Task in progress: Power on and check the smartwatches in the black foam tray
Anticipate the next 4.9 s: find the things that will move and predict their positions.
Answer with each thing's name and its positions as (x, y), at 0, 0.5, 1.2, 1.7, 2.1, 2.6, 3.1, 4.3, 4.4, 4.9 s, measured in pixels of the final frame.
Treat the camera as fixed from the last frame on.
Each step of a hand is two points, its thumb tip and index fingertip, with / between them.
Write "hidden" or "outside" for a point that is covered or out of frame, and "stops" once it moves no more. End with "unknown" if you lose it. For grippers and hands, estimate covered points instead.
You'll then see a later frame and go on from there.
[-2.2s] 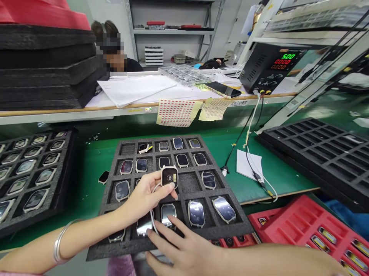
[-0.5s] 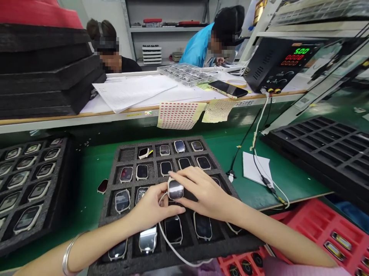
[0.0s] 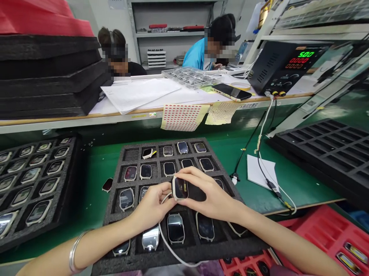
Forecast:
silver smartwatch with yellow tag: (180, 188) (176, 190) (177, 194) (178, 191) (181, 190) (179, 190) (177, 189) (176, 195) (176, 196) (194, 181)
left hand: (185, 199)/(185, 194) (184, 199)/(182, 194) (184, 204)/(184, 199) (182, 199)/(180, 199) (182, 205)/(184, 198) (181, 201)/(180, 207) (179, 206)/(180, 205) (181, 204)/(181, 207) (181, 203)/(181, 205) (183, 200)/(182, 196)
right hand: (182, 197)/(174, 176) (179, 196)/(169, 178) (187, 200)/(171, 179) (178, 202)/(171, 177) (180, 201)/(176, 179) (179, 200)/(174, 180) (179, 198)/(172, 180) (186, 213)/(172, 184) (185, 217)/(171, 184) (194, 193)/(185, 175)

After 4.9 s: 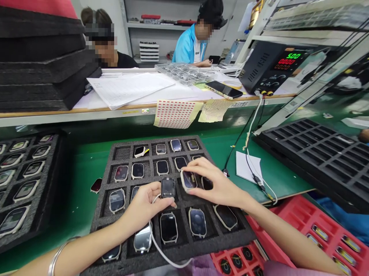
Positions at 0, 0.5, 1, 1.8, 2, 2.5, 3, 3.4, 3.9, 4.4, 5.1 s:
silver smartwatch with yellow tag: (189, 179) (191, 189) stops
black charging dock with white cable: (168, 188) (184, 190) hidden hidden hidden hidden hidden hidden hidden hidden (194, 204)
silver smartwatch: (207, 182) (211, 185) (188, 189) (182, 193) (182, 194) (184, 192) (183, 202) (186, 207) (181, 198) (185, 195) (209, 183)
left hand: (178, 198)/(176, 194) (196, 201)/(190, 195) (202, 209)/(195, 191) (193, 200)/(194, 193) (193, 201)/(193, 196) (197, 214)/(195, 199) (197, 212)/(200, 205) (199, 215)/(201, 208) (194, 204)/(194, 195) (202, 215)/(200, 196) (203, 218)/(201, 213)
right hand: (188, 191)/(180, 173) (212, 192)/(210, 185) (192, 200)/(183, 184) (186, 204)/(184, 180) (186, 206)/(185, 182) (190, 204)/(186, 187) (200, 213)/(186, 194) (201, 214)/(188, 197) (191, 213)/(182, 186) (196, 209)/(189, 188) (241, 240)/(229, 219)

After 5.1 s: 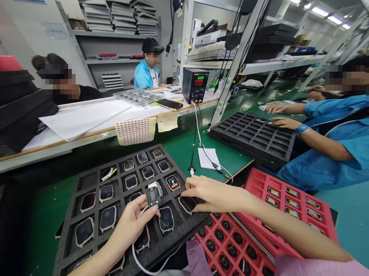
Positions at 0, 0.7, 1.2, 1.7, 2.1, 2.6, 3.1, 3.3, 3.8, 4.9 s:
black charging dock with white cable: (153, 197) hidden hidden hidden hidden hidden hidden hidden hidden (134, 212)
silver smartwatch: (187, 203) (154, 201) (152, 206) (152, 205) (150, 200) (141, 203) (141, 210) (143, 212) (145, 214) hidden
left hand: (159, 205)/(161, 203) (162, 215)/(160, 198) unknown
right hand: (194, 211)/(185, 200) (156, 214)/(148, 196) (156, 218)/(148, 199) (154, 217)/(147, 197) (156, 209)/(147, 192) (147, 210)/(137, 196) (147, 217)/(138, 198) (148, 220)/(139, 200) (150, 223)/(142, 202) (161, 222)/(155, 208)

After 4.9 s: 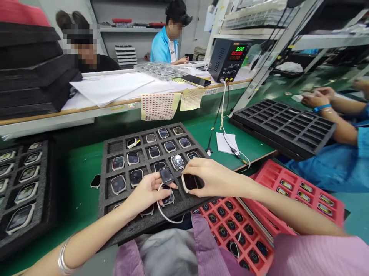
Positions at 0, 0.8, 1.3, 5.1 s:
silver smartwatch: (191, 182) (165, 176) (166, 181) hidden
silver smartwatch: (167, 199) (167, 199) (167, 199) (135, 178)
left hand: (178, 190)/(175, 179) (176, 180)/(172, 183) (177, 186)/(170, 189) (138, 185)/(139, 190)
right hand: (190, 188)/(184, 176) (167, 183)/(160, 173) (168, 192)/(160, 172) unknown

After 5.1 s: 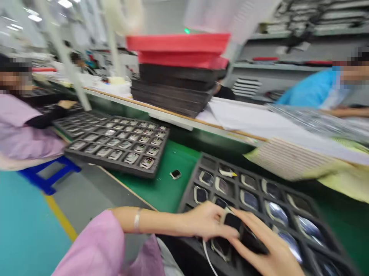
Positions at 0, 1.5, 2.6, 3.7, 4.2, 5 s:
silver smartwatch: (232, 222) (240, 234) (242, 237) (240, 234) (243, 231) (239, 234)
left hand: (252, 242)/(232, 239) (247, 247)/(247, 249) (247, 250)/(246, 250) (244, 255)/(241, 254) (247, 251)/(251, 250) (246, 248)/(240, 253)

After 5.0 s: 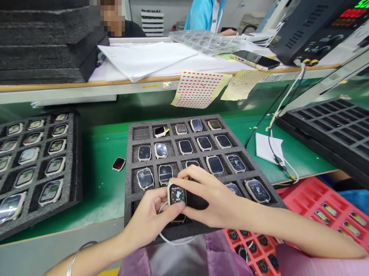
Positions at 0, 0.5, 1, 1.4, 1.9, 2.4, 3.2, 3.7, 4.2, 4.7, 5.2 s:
silver smartwatch: (177, 195) (178, 206) (179, 212) (183, 227) (181, 206) (207, 210) (201, 206) hidden hidden hidden hidden
silver smartwatch: (179, 218) (179, 218) (179, 218) (179, 218) (179, 218) (179, 218) (182, 202) (157, 206) (159, 215) (160, 225) (163, 233)
left hand: (187, 202)/(185, 205) (187, 214)/(184, 222) (187, 222)/(187, 228) (187, 237)/(187, 239) (189, 215)/(189, 208) (167, 208)/(168, 192) (171, 222)/(164, 199) (168, 212)/(170, 207) (167, 222)/(166, 221) (169, 232)/(170, 227) (173, 241)/(170, 242)
right hand: (181, 202)/(170, 186) (182, 219)/(172, 190) (191, 229)/(173, 198) (196, 242)/(175, 211) (184, 211)/(178, 189) (200, 218)/(191, 193) (190, 214)/(175, 197) (166, 214)/(150, 200) (170, 225)/(151, 202) (164, 250)/(153, 212) (165, 259)/(157, 221)

